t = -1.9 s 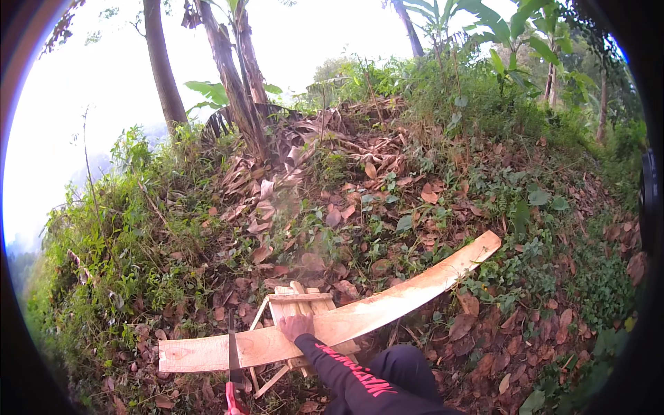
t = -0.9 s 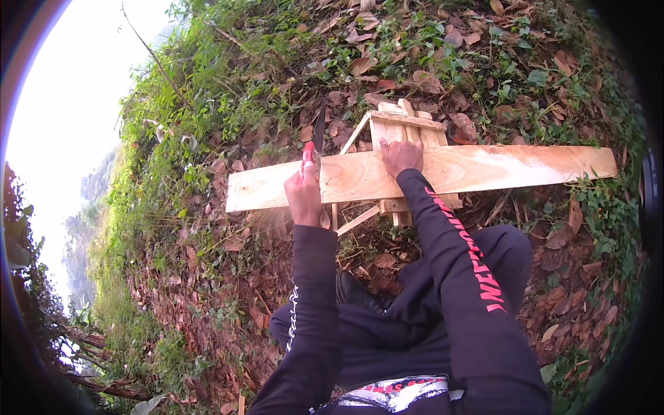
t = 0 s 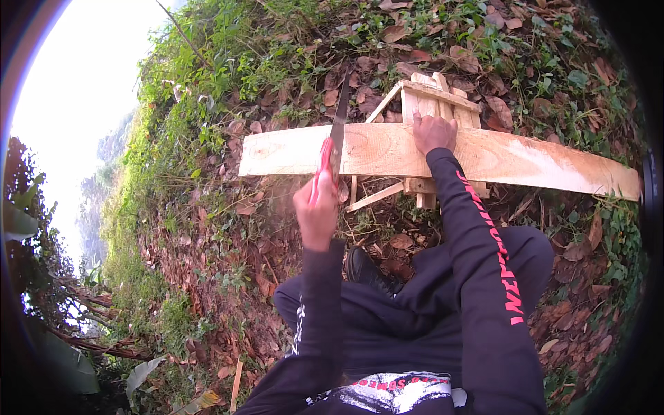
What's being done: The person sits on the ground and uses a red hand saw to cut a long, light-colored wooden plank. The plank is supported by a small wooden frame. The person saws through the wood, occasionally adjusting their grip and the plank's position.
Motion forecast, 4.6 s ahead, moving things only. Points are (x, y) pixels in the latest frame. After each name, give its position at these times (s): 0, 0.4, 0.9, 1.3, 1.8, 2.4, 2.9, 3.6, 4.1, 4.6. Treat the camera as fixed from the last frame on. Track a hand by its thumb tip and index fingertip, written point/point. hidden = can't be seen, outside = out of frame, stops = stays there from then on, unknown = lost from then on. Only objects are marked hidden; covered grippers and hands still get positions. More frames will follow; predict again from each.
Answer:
red-handled hand saw: (334, 143) (324, 204) (271, 248) (253, 276) (270, 279) (300, 222) (269, 244) stops
long light wooden plank: (441, 154) (442, 150) (443, 139) (440, 153) (450, 152) (443, 149) (431, 133) (437, 109) (438, 111) (433, 140)
left hand: (321, 178)/(331, 201) (311, 263)/(324, 283) (245, 332)/(271, 332) (254, 362)/(273, 348) (261, 352)/(287, 342) (295, 274)/(311, 272) (274, 291)/(289, 286) (287, 293)/(296, 286) (296, 293)/(301, 287) (293, 294)/(302, 288)
right hand: (412, 112)/(422, 130) (414, 111)/(423, 125) (417, 98)/(430, 106) (431, 155)/(445, 148) (439, 174)/(443, 160) (458, 177)/(450, 150) (475, 157)/(462, 138) (478, 124)/(465, 113) (480, 124)/(464, 110) (468, 170)/(457, 149)

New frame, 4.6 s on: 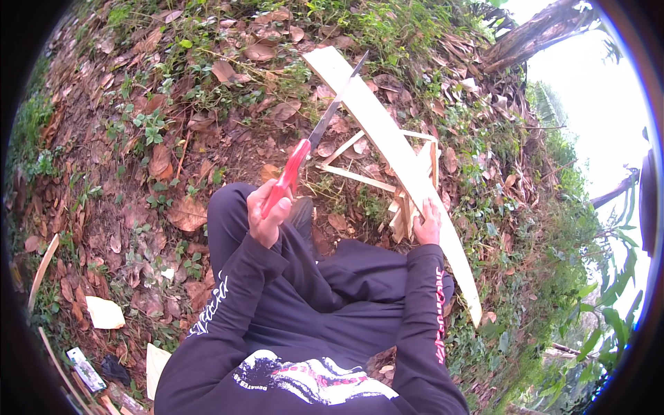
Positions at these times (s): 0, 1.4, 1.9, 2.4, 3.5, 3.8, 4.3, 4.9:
red-handled hand saw: (316, 135) (358, 158) (341, 155) (305, 143) (316, 125) (314, 126) (369, 152) (389, 163)
long light wooden plank: (417, 182) (412, 186) (418, 187) (409, 205) (410, 202) (419, 192) (408, 189) (406, 190)
left hand: (287, 201)/(289, 201) (319, 216)/(314, 220) (275, 233)/(281, 234) (224, 246)/(245, 242) (246, 220)/(261, 220) (249, 218)/(265, 217) (324, 204)/(326, 211) (356, 200)/(352, 208)
right hand: (421, 215)/(426, 199) (440, 190)/(438, 192) (436, 202)/(450, 212) (425, 227)/(435, 234) (425, 228)/(433, 235) (446, 200)/(444, 209) (431, 191)/(428, 195) (429, 190)/(426, 194)

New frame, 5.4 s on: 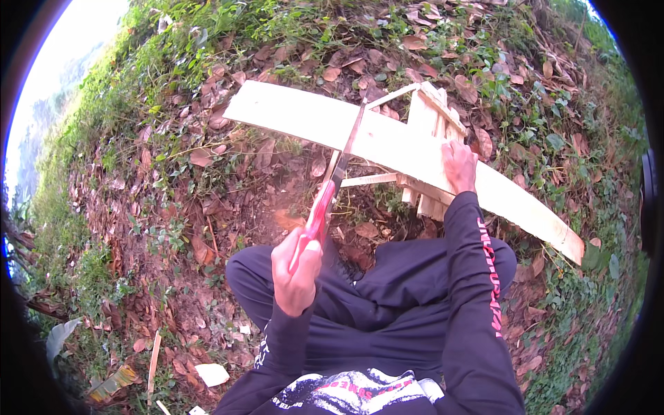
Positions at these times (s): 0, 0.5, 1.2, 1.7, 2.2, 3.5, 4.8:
red-handled hand saw: (336, 174) (342, 177) (339, 221) (361, 167) (353, 144) (358, 109) (361, 104)
long light wooden plank: (427, 159) (431, 160) (422, 183) (443, 158) (437, 165) (431, 162) (434, 159)
left hand: (314, 243)/(318, 252) (327, 233)/(329, 245) (313, 301)/(323, 297) (338, 240)/(344, 244) (324, 188)/(331, 202) (340, 151)/(343, 160) (341, 140)/(345, 149)
right hand: (447, 145)/(450, 151) (442, 141)/(450, 146) (419, 142)/(427, 153) (425, 116)/(430, 130) (416, 121)/(417, 136) (416, 118)/(417, 134) (417, 114)/(417, 131)

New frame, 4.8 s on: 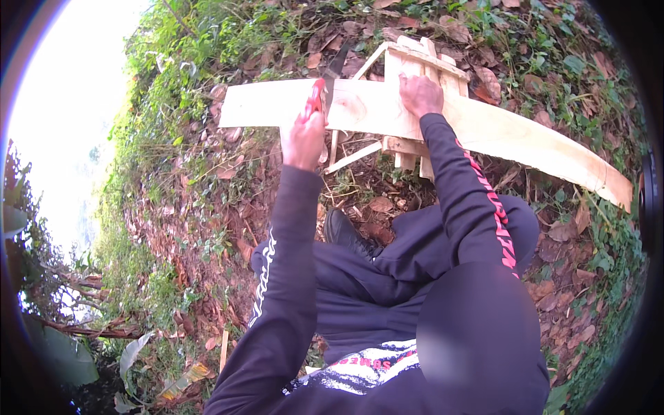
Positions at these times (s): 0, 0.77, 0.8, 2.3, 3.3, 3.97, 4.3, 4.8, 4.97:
red-handled hand saw: (325, 88) (321, 112) (320, 117) (303, 193) (300, 168) (272, 173) (276, 173) (270, 181) (263, 196)
long light wooden plank: (436, 116) (438, 114) (436, 115) (420, 110) (447, 115) (403, 104) stops
small wooden frame: (417, 88) (417, 88) (417, 88) (417, 88) (417, 88) (417, 93) (420, 93) (423, 96) (427, 110)
left hand: (317, 128)/(323, 135) (309, 172)/(318, 175) (311, 178)/(320, 180) (281, 268)/(306, 267) (274, 231)/(293, 238) (266, 220)/(281, 227) (279, 220)/(292, 224) (280, 226)/(293, 230) (271, 249)/(284, 254)
right hand: (401, 74)/(411, 90) (409, 72)/(418, 87) (408, 72)/(418, 87) (405, 77)/(420, 87) (466, 74)/(474, 82) (395, 143)/(402, 128) (403, 156)/(419, 134) (414, 149)/(426, 126) (417, 162)/(430, 140)

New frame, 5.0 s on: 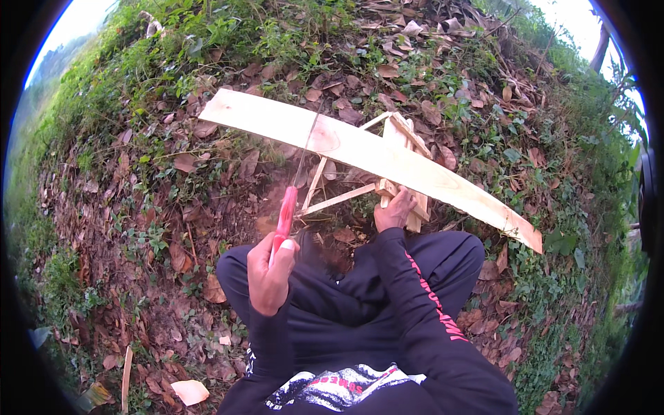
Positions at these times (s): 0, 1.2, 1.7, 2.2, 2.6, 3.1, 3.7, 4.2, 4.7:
red-handled hand saw: (294, 187) (302, 172) (309, 188) (313, 184) (311, 179) (320, 174) (319, 155) (315, 196) (306, 212)
long light wooden plank: (384, 158) (383, 192) (392, 198) (397, 195) (391, 196) (395, 199) (393, 199) (394, 196) (390, 194)
left hand: (287, 245)/(296, 253) (290, 216)/(292, 230) (300, 240)/(299, 245) (304, 238)/(305, 238) (298, 212)/(298, 225) (309, 218)/(310, 226) (301, 182)/(303, 194) (306, 235)/(307, 246) (301, 260)/(302, 266)
right hand: (382, 204)/(400, 188) (343, 141)/(346, 158) (353, 150)/(358, 158) (367, 167)/(382, 153) (363, 172)/(374, 157) (342, 149)/(347, 159) (341, 145)/(343, 161) (344, 147)/(348, 164) (345, 144)/(348, 159)

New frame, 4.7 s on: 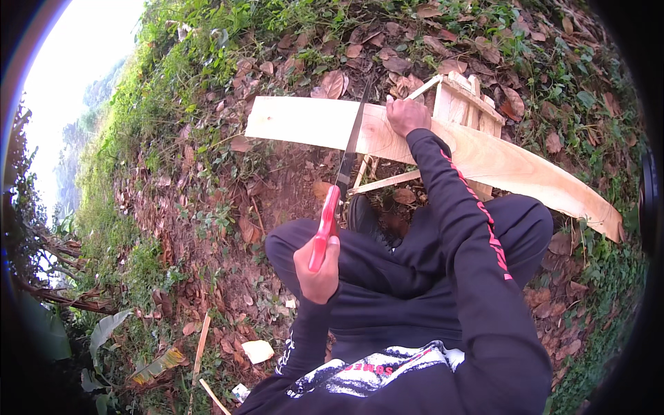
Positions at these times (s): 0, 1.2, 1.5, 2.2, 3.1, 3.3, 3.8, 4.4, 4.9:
red-handled hand saw: (340, 182) (356, 93) (351, 157) (299, 218) (337, 229) (333, 225) (325, 225) (280, 33) (270, 144)
left hand: (336, 233)/(339, 238) (362, 117)/(364, 122) (349, 206)/(350, 210) (282, 296)/(307, 281) (306, 315)/(342, 290) (303, 294)/(335, 290) (301, 294)/(315, 283) outside (188, 172)/(226, 141)
right hand: (389, 99)/(398, 113) (386, 99)/(400, 115) (396, 95)/(407, 110) (423, 137)/(424, 123) outside outside (401, 268)/(386, 231) (448, 200)/(453, 179) (447, 199)/(453, 179)

